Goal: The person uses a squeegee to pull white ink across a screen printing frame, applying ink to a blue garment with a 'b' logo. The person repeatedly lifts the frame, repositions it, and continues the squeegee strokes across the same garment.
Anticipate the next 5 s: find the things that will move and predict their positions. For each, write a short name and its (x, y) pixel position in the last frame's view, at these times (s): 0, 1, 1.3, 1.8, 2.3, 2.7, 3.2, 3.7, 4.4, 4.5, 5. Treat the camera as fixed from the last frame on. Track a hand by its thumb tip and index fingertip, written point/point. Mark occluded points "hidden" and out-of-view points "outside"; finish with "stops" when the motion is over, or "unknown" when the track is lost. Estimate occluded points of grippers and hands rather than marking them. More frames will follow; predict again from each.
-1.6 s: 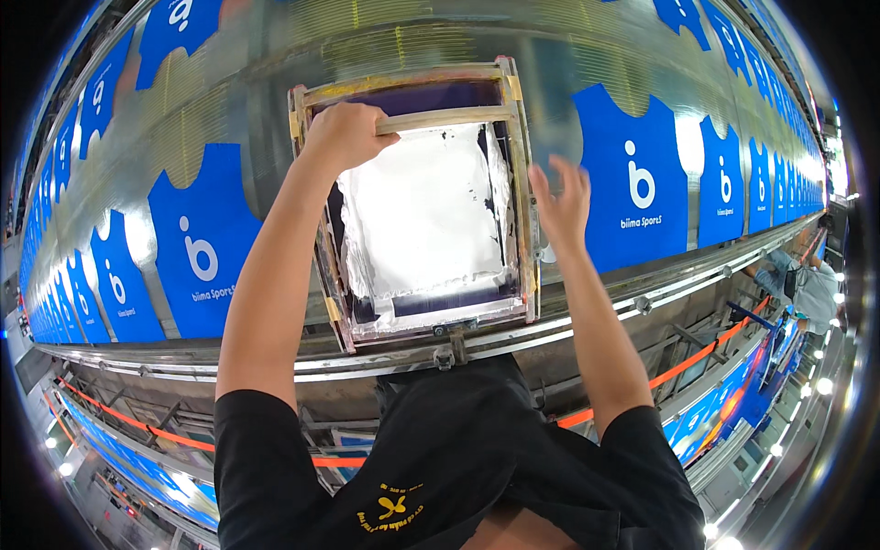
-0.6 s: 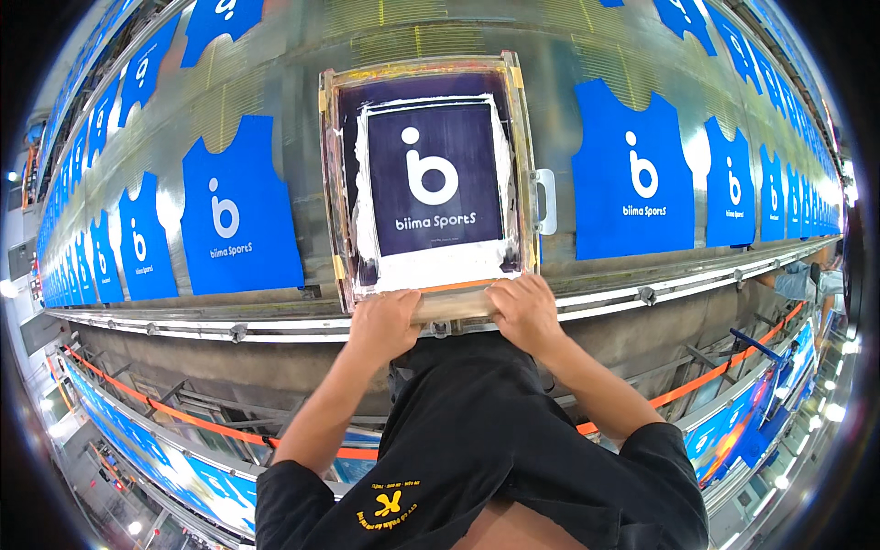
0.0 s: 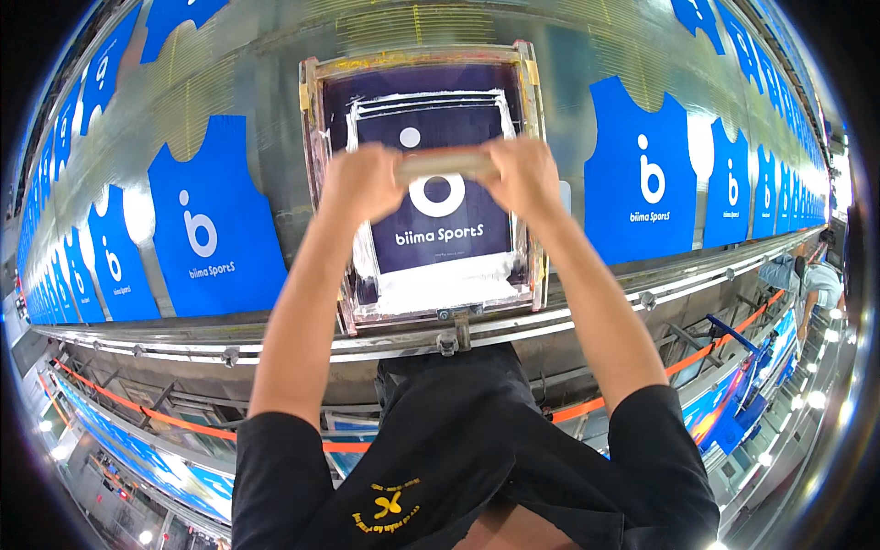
wooden squeegee with orange blade: (443, 165) (455, 265) (437, 260) (454, 199) (452, 103) (451, 285) (304, 297) (242, 300) (190, 289) (164, 274) (182, 244)
screen printing frame with logo stencil: (430, 190) (430, 190) (430, 190) (430, 190) (442, 180) (438, 189) (286, 195) (238, 213) (238, 224) stops
left hand: (408, 184)/(400, 167) (412, 288)/(413, 261) (424, 280)/(390, 266) (433, 229)/(401, 202) (420, 123)/(427, 98) (425, 305)/(440, 281) (274, 318)/(280, 295) (216, 324)/(221, 300) (188, 325)/(181, 315) (177, 302)/(170, 304) (196, 270)/(193, 279)
right hand: (476, 175)/(484, 158) (491, 273)/(493, 259) (459, 273)/(485, 257) (549, 177)/(550, 180) (562, 169)/(561, 172) (572, 158)/(571, 157) (379, 181)/(389, 178) (288, 212)/(300, 204) (288, 207)/(302, 197) (295, 202)/(312, 194) (306, 201)/(325, 192)

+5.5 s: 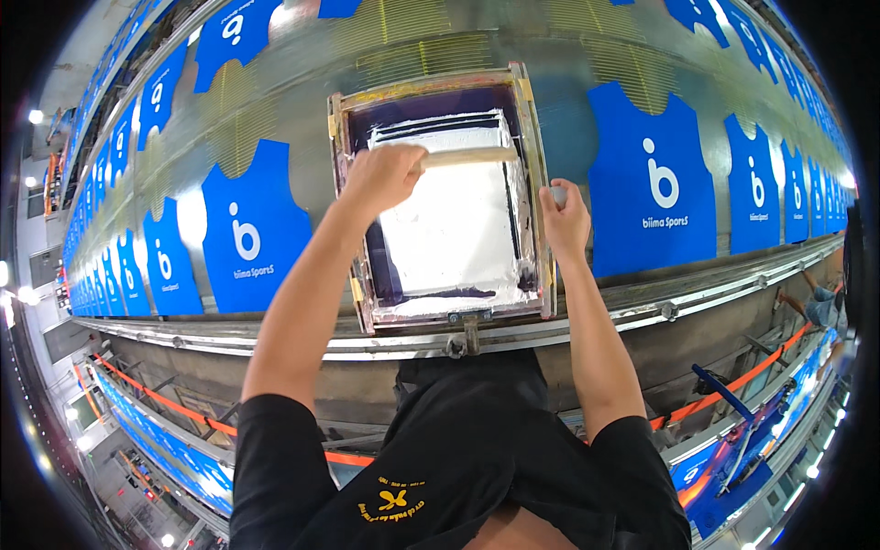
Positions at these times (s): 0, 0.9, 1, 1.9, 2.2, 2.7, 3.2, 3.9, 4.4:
wooden squeegee with orange blade: (451, 158) (452, 206) (457, 255) (445, 124) (462, 270) (447, 117) (471, 283) (466, 159) (464, 162)
left hand: (419, 172)/(421, 157) (426, 226)/(410, 215) (428, 277)/(416, 263) (421, 141)/(400, 138) (420, 287)/(414, 276) (423, 133)/(398, 133) (437, 300)/(424, 279) (451, 179)/(413, 167) (430, 187)/(433, 165)
right hand: (542, 190)/(553, 183) (493, 218)/(492, 198) (500, 268)/(493, 246) (479, 129)/(488, 114) (504, 280)/(500, 259) (476, 123)/(492, 113) (504, 294)/(514, 278) (591, 175)/(596, 183) (574, 175)/(575, 179)

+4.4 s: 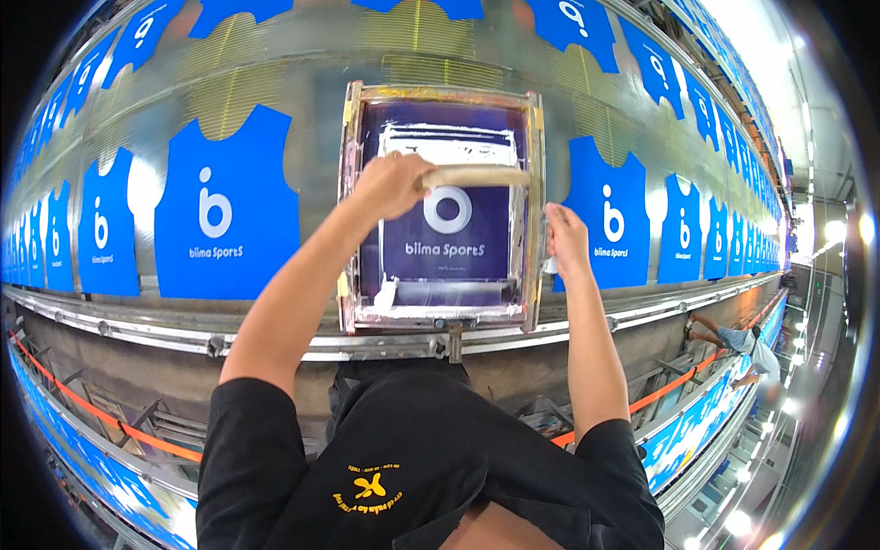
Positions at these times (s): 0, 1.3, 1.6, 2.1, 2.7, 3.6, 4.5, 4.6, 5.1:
wooden squeegee with orange blade: (461, 177) (219, 215) (229, 151) (231, 143) (228, 326) (223, 286) (231, 299) (233, 279) (235, 256)
screen printing frame with logo stencil: (443, 209) (230, 218) (237, 219) (223, 214) stops
left hand: (425, 193)/(429, 174) (187, 235)/(198, 217) (197, 168)/(207, 155) (212, 159)/(203, 160) (208, 333)/(205, 314) (200, 288)/(202, 274) (211, 306)/(204, 291) (215, 290)/(204, 277) (217, 269)/(212, 246)
right hand: (547, 205)/(544, 208) (304, 210)/(319, 207) (309, 218)/(324, 218) (245, 155)/(258, 143) (258, 341)/(248, 320) (255, 298)/(246, 276) (254, 308)/(256, 293) (250, 292)/(263, 280) (268, 224)/(296, 231)

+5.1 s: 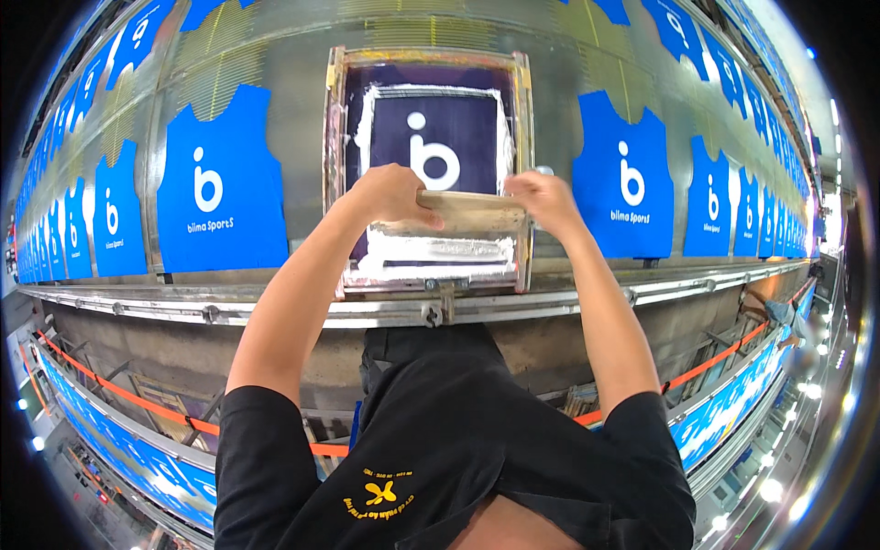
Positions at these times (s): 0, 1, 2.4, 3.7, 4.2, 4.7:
wooden squeegee with orange blade: (457, 213) (438, 268) (233, 124) (214, 185) (223, 222) (220, 122)
screen printing frame with logo stencil: (430, 170) (433, 167) (231, 189) stops
left hand: (438, 227)/(410, 203) (409, 282)/(421, 257) (213, 135)/(217, 129) (202, 201)/(195, 197) (204, 231)/(204, 221) (204, 144)/(197, 138)
right hand: (507, 183)/(519, 193) (557, 151)/(556, 155) (277, 143)/(300, 134) (236, 193)/(235, 179) (251, 233)/(242, 215) (235, 132)/(243, 119)

